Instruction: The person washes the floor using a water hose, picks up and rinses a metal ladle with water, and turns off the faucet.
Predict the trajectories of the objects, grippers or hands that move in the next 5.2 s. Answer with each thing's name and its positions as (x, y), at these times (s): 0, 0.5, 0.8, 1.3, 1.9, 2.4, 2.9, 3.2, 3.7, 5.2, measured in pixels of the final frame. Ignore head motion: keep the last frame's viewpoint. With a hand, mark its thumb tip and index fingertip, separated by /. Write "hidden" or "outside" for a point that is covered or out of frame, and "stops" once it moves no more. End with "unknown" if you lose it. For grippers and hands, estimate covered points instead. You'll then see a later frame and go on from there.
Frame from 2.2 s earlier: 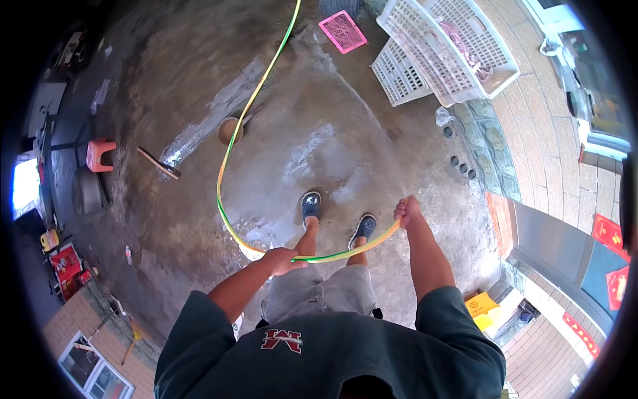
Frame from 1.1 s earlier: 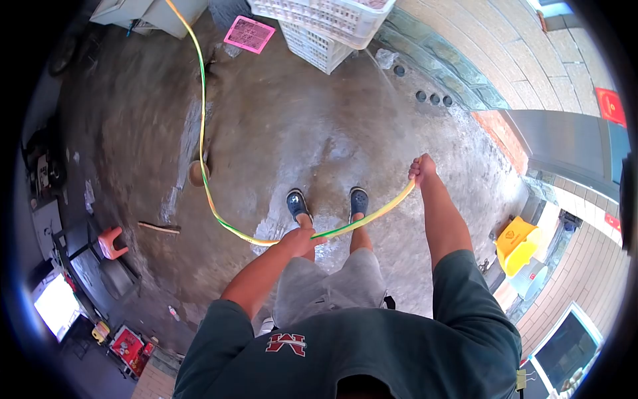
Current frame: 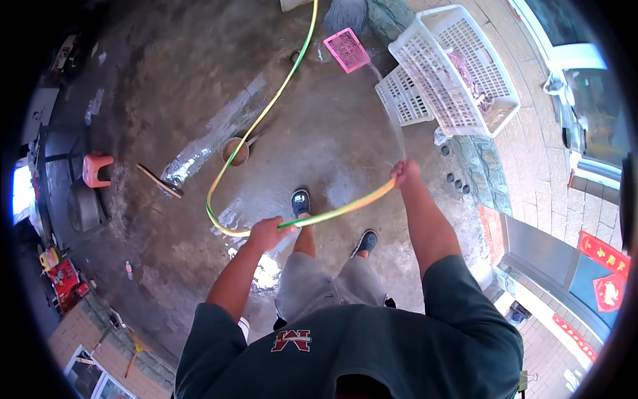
yellow-green water hose: (327, 215) (283, 143) (291, 97) (333, 23) outside (330, 28) (313, 59) (290, 85) (305, 132) (311, 230)
left hand: (293, 230)/(279, 230) (240, 169)/(233, 174) (243, 141)/(240, 151) (289, 49)/(285, 67) (312, 15)/(310, 27) (283, 47)/(278, 61) (273, 72)/(263, 91) (243, 104)/(232, 120) (265, 142)/(253, 151) (295, 253)/(278, 253)
right hand: (404, 162)/(402, 163) (370, 80)/(366, 82) (361, 36)/(358, 39) outside/(380, 3) outside (375, 13)/(374, 14) (368, 34)/(367, 35) (344, 58)/(341, 59) (371, 97)/(367, 97) (366, 171)/(358, 177)

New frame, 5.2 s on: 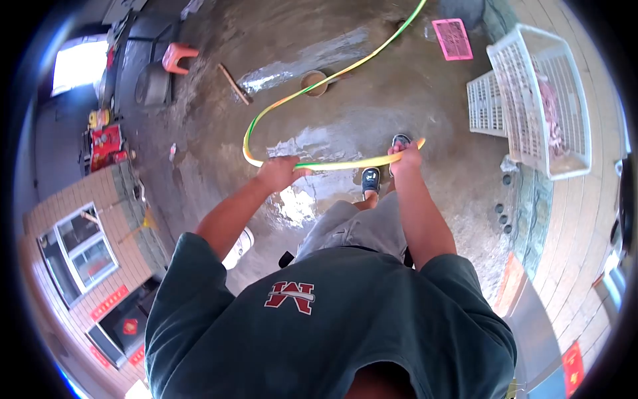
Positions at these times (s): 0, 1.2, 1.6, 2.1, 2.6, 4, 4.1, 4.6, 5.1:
yellow-green water hose: (337, 166) (350, 46) (323, 38) (332, 55) (350, 62) (331, 66) (331, 67) (333, 73) (329, 93)
long-handled metal ladle: (315, 83) (315, 83) (315, 83) (315, 83) (317, 82) (263, 126) (256, 129) (224, 116) (208, 133)
left hand: (309, 174)/(296, 169) (289, 177)/(293, 179) (261, 130)/(265, 132) (300, 133)/(300, 132) (342, 91)/(345, 93) (266, 145)/(266, 146) (258, 147)/(259, 148) (220, 138)/(218, 140) (204, 151)/(203, 152)
right hand: (415, 142)/(405, 144) (386, 63)/(397, 65) (320, 67)/(334, 68) (320, 69)/(333, 71) (348, 75)/(356, 76) (315, 90)/(320, 95) (316, 91)/(323, 97) (309, 98)/(316, 106) (291, 134)/(295, 144)

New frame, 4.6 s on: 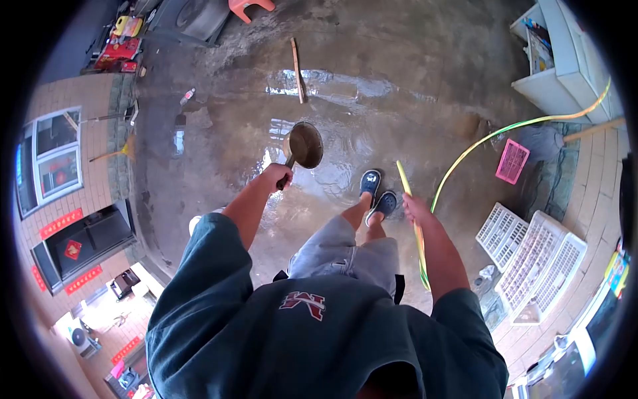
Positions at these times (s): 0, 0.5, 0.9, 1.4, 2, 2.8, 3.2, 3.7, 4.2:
yellow-green water hose: (440, 190) (423, 201) (374, 212) (357, 194) (368, 205) (395, 190) (400, 172) (414, 152) (375, 171)
long-handled metal ladle: (304, 147) (265, 143) (250, 116) (246, 121) (267, 122) (305, 135) (327, 132) (308, 133) (280, 133)
left hand: (292, 173)/(289, 177) (256, 165)/(254, 167) (234, 136)/(232, 136) (230, 141)/(231, 140) (249, 141)/(249, 140) (281, 147)/(279, 148) (300, 142)/(300, 141) (273, 135)/(274, 131) (257, 136)/(257, 132)
right hand: (404, 193)/(406, 206) (363, 208)/(363, 219) (285, 178)/(290, 186) (305, 137)/(307, 146) (312, 160)/(315, 168) (369, 166)/(369, 175) (382, 167)/(379, 174) (408, 156)/(404, 161) (352, 158)/(354, 163)

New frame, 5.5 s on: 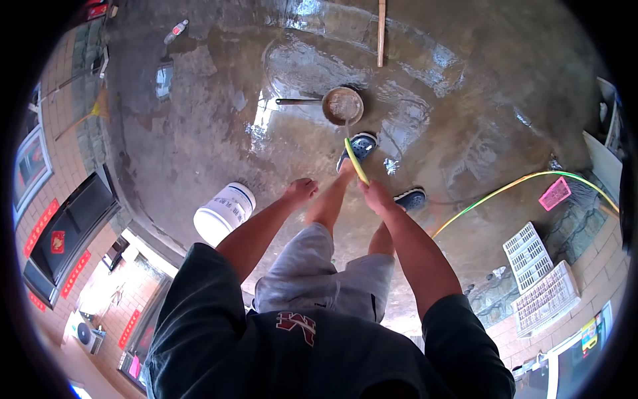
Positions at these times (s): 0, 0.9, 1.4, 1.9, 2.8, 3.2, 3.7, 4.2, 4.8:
yellow-green water hose: (454, 219) (475, 239) (483, 257) (486, 259) (487, 255) (517, 246) (539, 252) (564, 216) (553, 228)
left hand: (316, 183)/(314, 192) (281, 165)/(285, 164) (277, 194)/(283, 189) (276, 182)/(280, 179) (283, 174)/(280, 175) (259, 171)/(261, 177) (278, 118)/(275, 130) outside unknown
right hand: (361, 182)/(365, 191) (373, 205)/(381, 211) (372, 223)/(380, 232) (361, 225)/(372, 226) (365, 221)/(371, 220) (467, 217)/(463, 221) (540, 255)/(525, 260) (546, 223)/(537, 233) (545, 260)/(532, 267)

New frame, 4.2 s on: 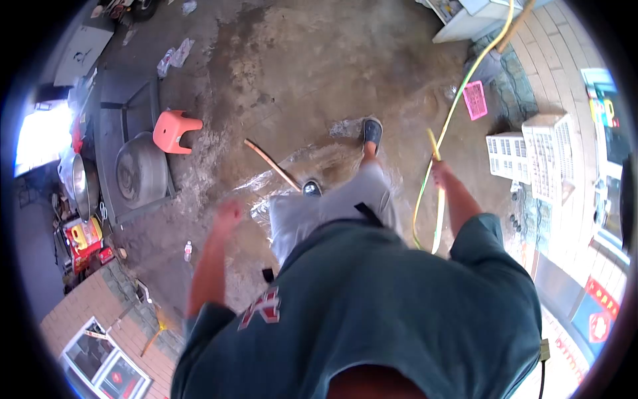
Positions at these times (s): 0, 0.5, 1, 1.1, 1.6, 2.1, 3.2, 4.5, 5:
yellow-green water hose: (439, 145) (436, 164) (449, 146) (450, 139) (432, 138) (413, 136) (399, 86) (436, 141) (428, 173)
left hand: (233, 205)/(234, 207) (342, 3)/(341, 8) (284, 193)/(283, 195) (286, 174)/(286, 179) (318, 196)/(320, 200) (225, 213)/(227, 217) (188, 105)/(191, 110) (209, 74)/(210, 75) outside
right hand: (432, 166)/(433, 178) (449, 186)/(449, 198) (435, 169)/(441, 181) (433, 167)/(439, 178) (416, 160)/(425, 169) (400, 149)/(408, 160) (349, 110)/(356, 121) (374, 131)/(376, 147) (378, 112)/(375, 127)

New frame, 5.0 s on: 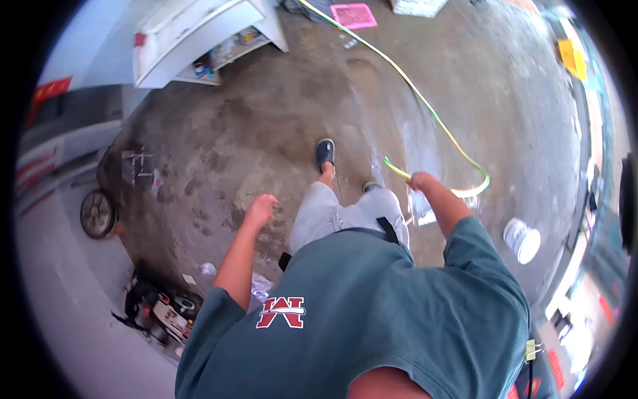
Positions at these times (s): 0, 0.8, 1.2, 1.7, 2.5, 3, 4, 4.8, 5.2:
yellow-green water hose: (467, 157) (482, 174) (481, 184) (476, 182) (453, 146) (439, 136) (364, 104) (364, 88) (403, 107)
left hand: (271, 199)/(275, 204) (305, 116)/(297, 126) (328, 139)/(318, 149) (364, 127)/(358, 135) (414, 111)/(405, 105) (413, 96)/(409, 104) (367, 68)/(367, 75) (354, 55)/(359, 60) (376, 116)/(373, 133)
right hand: (406, 182)/(415, 183) (409, 198)/(409, 197) (413, 207)/(413, 203) (406, 190)/(405, 188) (429, 155)/(429, 165) (425, 158)/(427, 168) (345, 54)/(354, 60) (362, 87)/(357, 93) (464, 55)/(451, 52)

